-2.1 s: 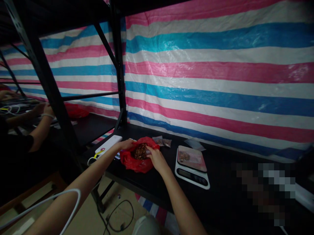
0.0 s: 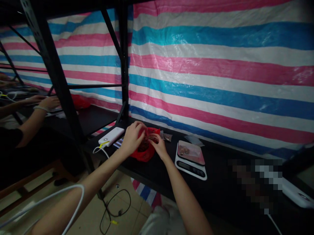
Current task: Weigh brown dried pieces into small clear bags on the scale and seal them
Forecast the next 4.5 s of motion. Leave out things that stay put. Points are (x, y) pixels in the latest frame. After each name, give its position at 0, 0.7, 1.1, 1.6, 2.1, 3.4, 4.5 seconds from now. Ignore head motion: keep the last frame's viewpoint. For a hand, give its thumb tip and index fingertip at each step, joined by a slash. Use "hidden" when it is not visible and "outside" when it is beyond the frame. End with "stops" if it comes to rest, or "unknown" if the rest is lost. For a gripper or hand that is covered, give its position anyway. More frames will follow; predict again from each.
small clear plastic cup: (152, 138) (169, 133) (211, 137) (213, 145) (209, 144) (206, 144) (206, 143)
small clear bag of brown pieces: (187, 151) (187, 151) (187, 151) (187, 151) (193, 151) (186, 140) (189, 148)
left hand: (144, 132)/(146, 130) (158, 151)/(160, 148) (162, 146)/(163, 147) (164, 143)/(164, 140) (198, 157)/(198, 147) (184, 132)/(191, 134) (200, 148)/(199, 144)
right hand: (149, 140)/(150, 135) (169, 133)/(171, 129) (207, 139)/(210, 133) (209, 145)/(211, 140) (206, 144)/(207, 139) (202, 145)/(203, 139) (205, 146)/(204, 139)

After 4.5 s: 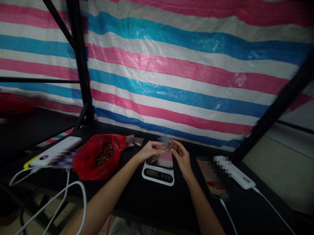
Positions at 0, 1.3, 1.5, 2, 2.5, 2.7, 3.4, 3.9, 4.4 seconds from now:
small clear plastic cup: (172, 145) (169, 145) (169, 145) (174, 142) (178, 144) (181, 143) (177, 144) (182, 143) (158, 146)
left hand: (165, 153)/(167, 147) (165, 152)/(167, 149) (165, 152)/(167, 148) (164, 150)/(165, 143) (161, 144)/(161, 138) (156, 140)/(156, 138) (157, 142)/(158, 142) (144, 142)/(145, 143) (95, 177)/(96, 165)
right hand: (171, 149)/(171, 141) (172, 149)/(172, 140) (172, 149)/(171, 140) (176, 146)/(178, 139) (177, 145)/(180, 142) (184, 143)/(185, 139) (181, 144)/(180, 142) (182, 145)/(185, 138) (103, 157)/(97, 147)

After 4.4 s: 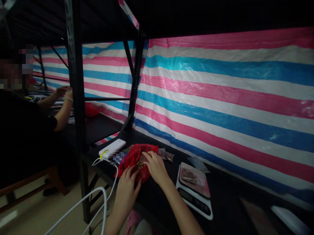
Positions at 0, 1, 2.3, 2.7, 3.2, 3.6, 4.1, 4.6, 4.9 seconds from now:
small clear plastic cup: (193, 166) (147, 160) (214, 169) (208, 168) (211, 169) (212, 169) (215, 169) stops
small clear bag of brown pieces: (191, 178) (191, 178) (198, 173) (195, 168) (198, 172) (200, 175) stops
left hand: (138, 178)/(139, 168) (136, 173)/(139, 167) (204, 181)/(204, 166) (202, 171)/(201, 160) (202, 167)/(201, 159) (208, 176)/(206, 164) stops
right hand: (145, 163)/(142, 153) (147, 164)/(144, 155) (217, 171)/(215, 166) (213, 172)/(210, 165) (217, 173)/(216, 168) (216, 173)/(216, 166) (219, 173)/(222, 165) stops

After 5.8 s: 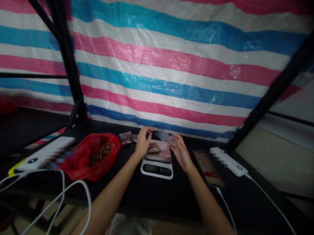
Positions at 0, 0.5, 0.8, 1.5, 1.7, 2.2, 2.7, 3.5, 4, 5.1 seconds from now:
small clear plastic cup: (173, 140) (173, 140) (173, 141) (177, 146) stops
left hand: (151, 133)/(153, 130) (154, 136)/(157, 137) (155, 137)/(157, 137) (156, 137)/(158, 138) (156, 137)/(158, 138) (156, 138)/(158, 139) (158, 137)/(160, 132) (160, 137)/(160, 139) stops
right hand: (178, 139)/(175, 135) (178, 140)/(177, 136) (177, 140)/(176, 136) (174, 147)/(177, 140) (176, 142)/(175, 139) (168, 144)/(168, 148) (166, 145)/(166, 147) (170, 143)/(173, 139) (170, 143)/(177, 143) (170, 143)/(169, 143)

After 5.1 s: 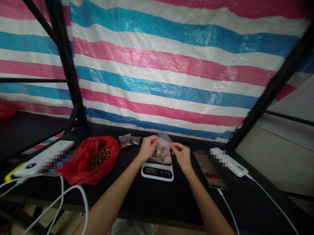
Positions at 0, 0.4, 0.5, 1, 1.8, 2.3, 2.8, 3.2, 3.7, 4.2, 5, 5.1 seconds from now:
small clear bag of brown pieces: (161, 151) (161, 151) (162, 151) (163, 154) (165, 155) (166, 159) (165, 157) (164, 156) (153, 139) (144, 141) (130, 144) (130, 144)
left hand: (161, 140)/(161, 141) (161, 140)/(161, 142) (161, 140)/(162, 142) (163, 143)/(164, 145) (166, 145)/(166, 146) (166, 146)/(167, 148) (165, 144)/(166, 147) (162, 143)/(165, 145) (147, 132)/(149, 134) (132, 133)/(130, 129) (145, 138)/(148, 137) (145, 138)/(148, 137)
right hand: (170, 145)/(169, 145) (170, 145)/(169, 145) (170, 145)/(169, 145) (168, 146)/(167, 146) (169, 146)/(168, 146) (168, 147)/(168, 148) (167, 146)/(168, 147) (169, 145)/(170, 148) (180, 139)/(175, 142) (174, 147)/(176, 142) (172, 142)/(166, 137) (170, 141)/(165, 139)

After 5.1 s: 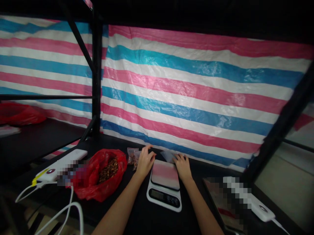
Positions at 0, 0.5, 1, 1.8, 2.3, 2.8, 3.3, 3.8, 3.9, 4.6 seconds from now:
empty small clear zip bag: hidden (172, 158) (174, 156) (175, 157) (167, 150) (159, 149) (163, 147) (159, 152) (159, 153) (162, 155)
left hand: (153, 156)/(156, 155) (155, 156)/(158, 156) (156, 155)/(158, 156) (156, 156)/(158, 156) (160, 156)/(160, 156) (164, 156)/(163, 157) (163, 155)/(164, 157) (164, 156)/(163, 158) (164, 156)/(163, 159) (166, 157)/(166, 161)
right hand: (178, 161)/(173, 159) (177, 163)/(178, 164) (181, 162)/(180, 163) (183, 159)/(180, 160) (175, 156)/(173, 157) (167, 160)/(164, 157) (167, 159)/(164, 156) (166, 158)/(164, 158) stops

